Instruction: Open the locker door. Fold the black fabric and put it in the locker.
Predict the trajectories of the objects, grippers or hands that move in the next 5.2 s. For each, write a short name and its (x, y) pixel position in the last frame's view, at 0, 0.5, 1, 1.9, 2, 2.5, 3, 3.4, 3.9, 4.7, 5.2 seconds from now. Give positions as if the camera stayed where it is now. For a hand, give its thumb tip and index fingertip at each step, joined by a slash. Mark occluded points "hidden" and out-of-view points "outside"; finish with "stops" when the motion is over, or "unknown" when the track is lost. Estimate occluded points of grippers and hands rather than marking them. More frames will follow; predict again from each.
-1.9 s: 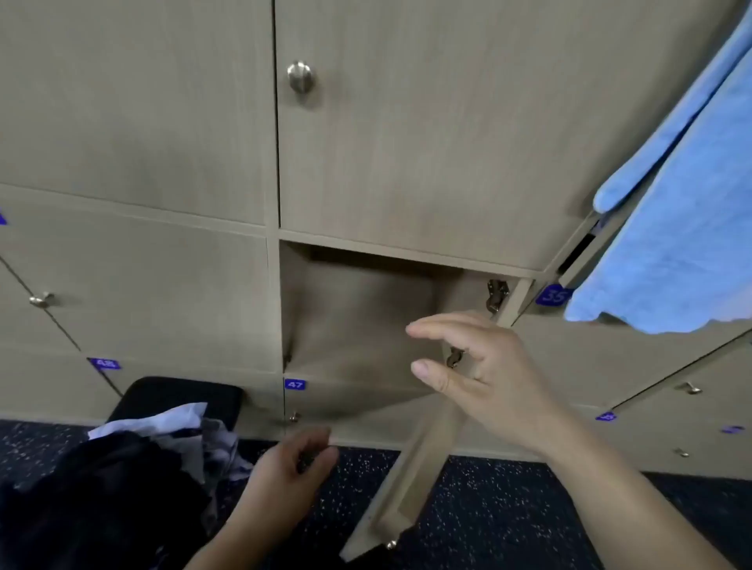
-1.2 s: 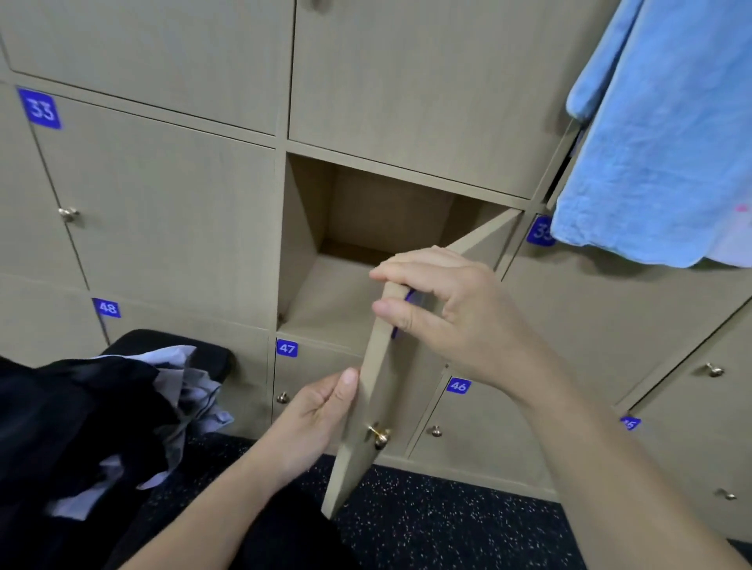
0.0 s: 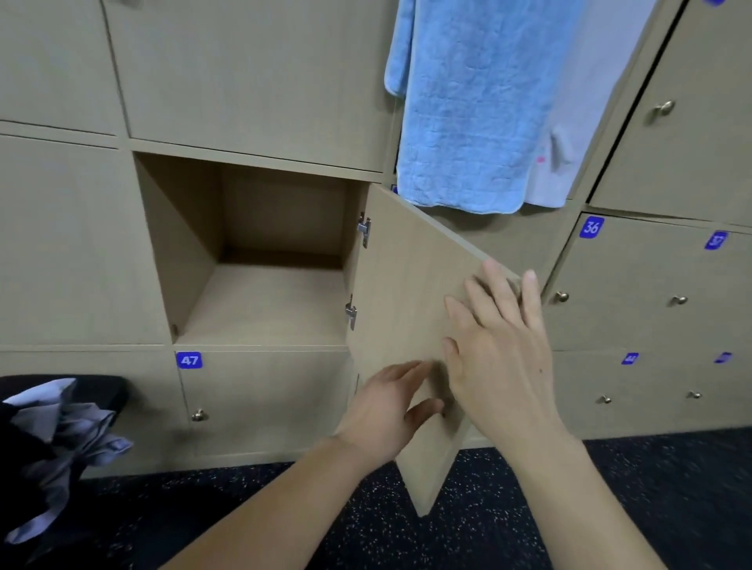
black fabric piece: hidden outside outside outside outside outside (136, 303) (207, 311) (267, 328) (272, 328) (273, 320)
left hand: (442, 398)/(432, 359) (184, 395)/(172, 361) outside outside outside outside (108, 256)/(110, 272) (169, 281)/(177, 297) (243, 316)/(243, 315) (249, 333)/(256, 314) (235, 314)/(234, 306)
right hand: (461, 343)/(462, 319) (186, 357)/(193, 322) outside outside outside (13, 262)/(20, 265) (126, 261)/(145, 255) (228, 299)/(230, 303) (279, 306)/(287, 313) (279, 332)/(278, 331) (264, 324)/(261, 309)

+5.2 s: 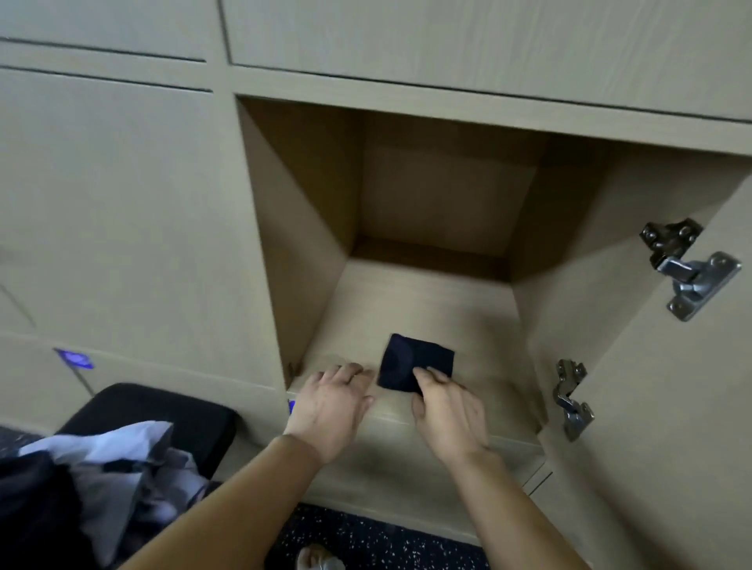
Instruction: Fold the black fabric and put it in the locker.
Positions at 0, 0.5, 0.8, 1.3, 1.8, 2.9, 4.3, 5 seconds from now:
black fabric piece: hidden hidden outside outside outside (74, 512) (348, 416) (396, 392)
left hand: (378, 385)/(375, 358) outside/(3, 552) outside outside outside outside (357, 371)/(320, 372) (361, 349)/(360, 382)
right hand: (416, 395)/(413, 365) (132, 550)/(156, 510) outside outside/(13, 488) outside (120, 435)/(115, 383) (347, 351)/(349, 364) (427, 381)/(438, 378)

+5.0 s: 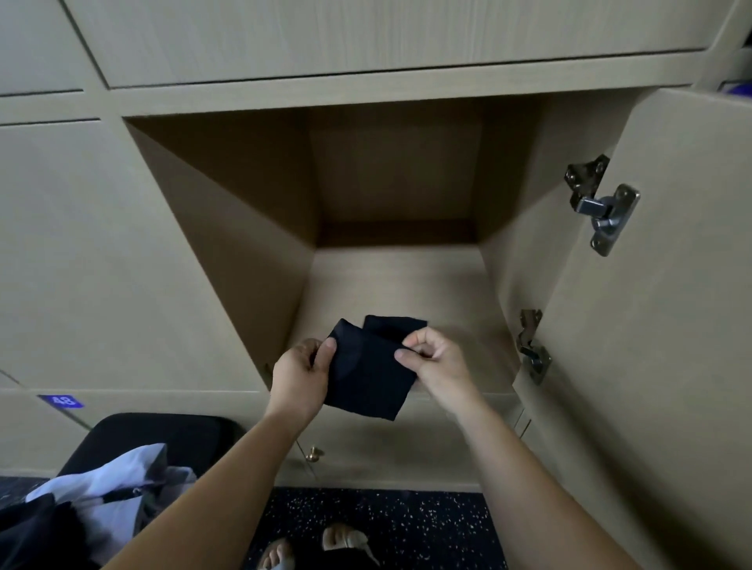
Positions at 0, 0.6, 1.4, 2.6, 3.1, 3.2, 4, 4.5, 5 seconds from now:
black fabric piece: (368, 370) (391, 347) (395, 343) (401, 330) stops
left hand: (327, 337)/(332, 367) (363, 334)/(368, 342) (371, 337)/(360, 319) (199, 473)/(194, 428) outside outside outside outside outside
right hand: (396, 355)/(404, 350) (412, 345)/(423, 332) (418, 331)/(428, 319) (276, 426)/(287, 401) outside outside (30, 535)/(31, 533) outside outside

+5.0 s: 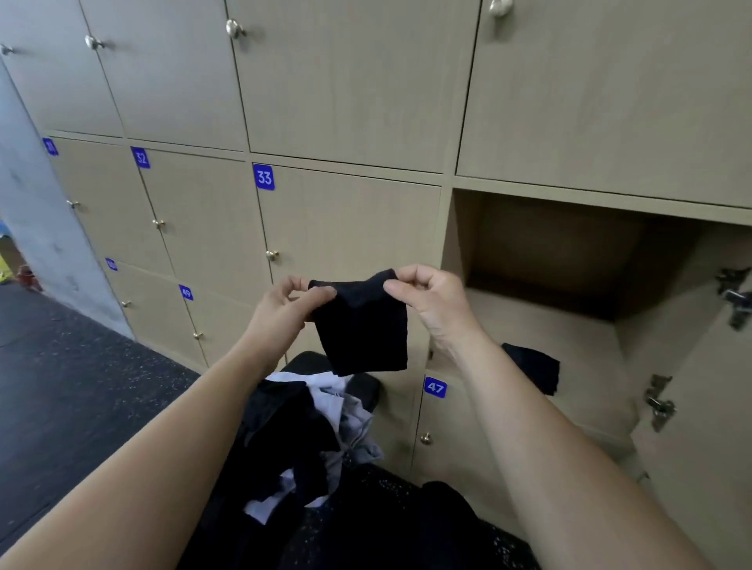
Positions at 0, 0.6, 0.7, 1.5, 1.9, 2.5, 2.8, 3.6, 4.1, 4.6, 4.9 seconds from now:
black fabric piece: (362, 326) (437, 360) (440, 361) (425, 355) (434, 359) (464, 378) (484, 374) (515, 377) (536, 353) (525, 372) (526, 371)
left hand: (340, 293)/(319, 296) (436, 307)/(428, 331) (439, 309)/(435, 328) (424, 293)/(418, 330) (421, 306)/(420, 325) (452, 336)/(449, 336) (481, 333)/(477, 351) (508, 355)/(508, 351) (519, 342)/(508, 321) (509, 359)/(500, 341) (510, 354)/(503, 337)
right hand: (387, 288)/(386, 283) (442, 313)/(441, 306) (449, 313)/(450, 308) (457, 338)/(463, 350) (462, 343)/(480, 348) (487, 351)/(502, 355) (508, 355)/(522, 353) (542, 377)/(551, 366) (566, 351)/(579, 344) (553, 369)/(564, 362) (552, 366)/(566, 359)

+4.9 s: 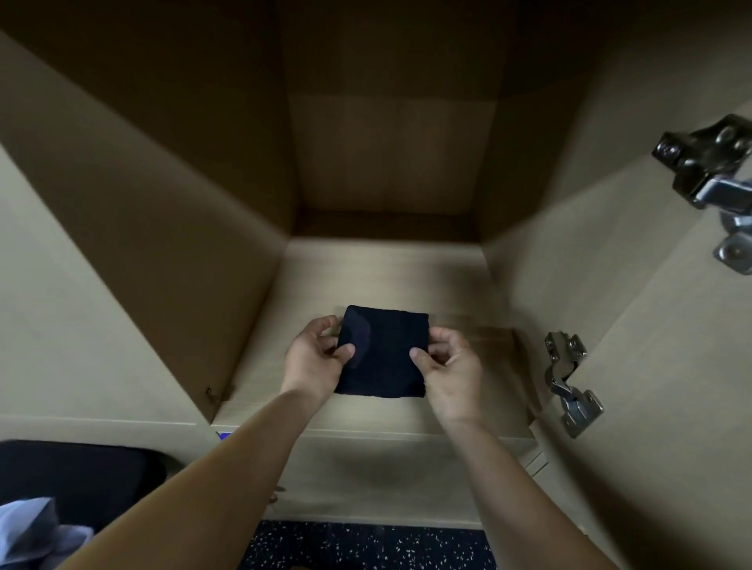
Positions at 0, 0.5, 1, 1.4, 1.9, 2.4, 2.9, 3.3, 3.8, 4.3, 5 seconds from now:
left hand: (348, 346)/(336, 318) (352, 353)/(361, 319) (323, 371)/(326, 325) outside/(52, 481) unknown
right hand: (412, 347)/(428, 328) (408, 372)/(405, 365) (396, 358)/(403, 320) (207, 496)/(242, 432) outside outside outside outside outside outside unknown

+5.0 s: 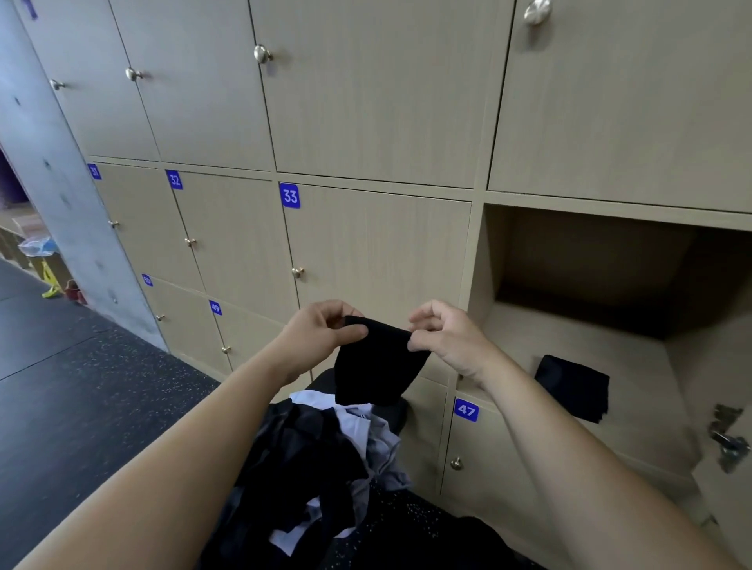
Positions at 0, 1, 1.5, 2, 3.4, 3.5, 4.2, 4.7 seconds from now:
black fabric piece: (377, 360) (467, 374) (508, 381) (556, 388) (575, 382) (574, 382) (576, 388) (581, 375)
left hand: (363, 332)/(362, 331) (452, 344)/(452, 338) (489, 362)/(493, 352) (529, 349)/(542, 366) (561, 367)/(555, 369) (561, 369)/(553, 367) (554, 382)/(555, 361) (530, 376)/(523, 346)
right hand: (404, 343)/(404, 324) (507, 345)/(504, 345) (554, 362)/(550, 355) (576, 384)/(572, 383) (603, 388)/(603, 387) (603, 386)/(609, 383) (597, 393)/(599, 377) (575, 386)/(576, 373)

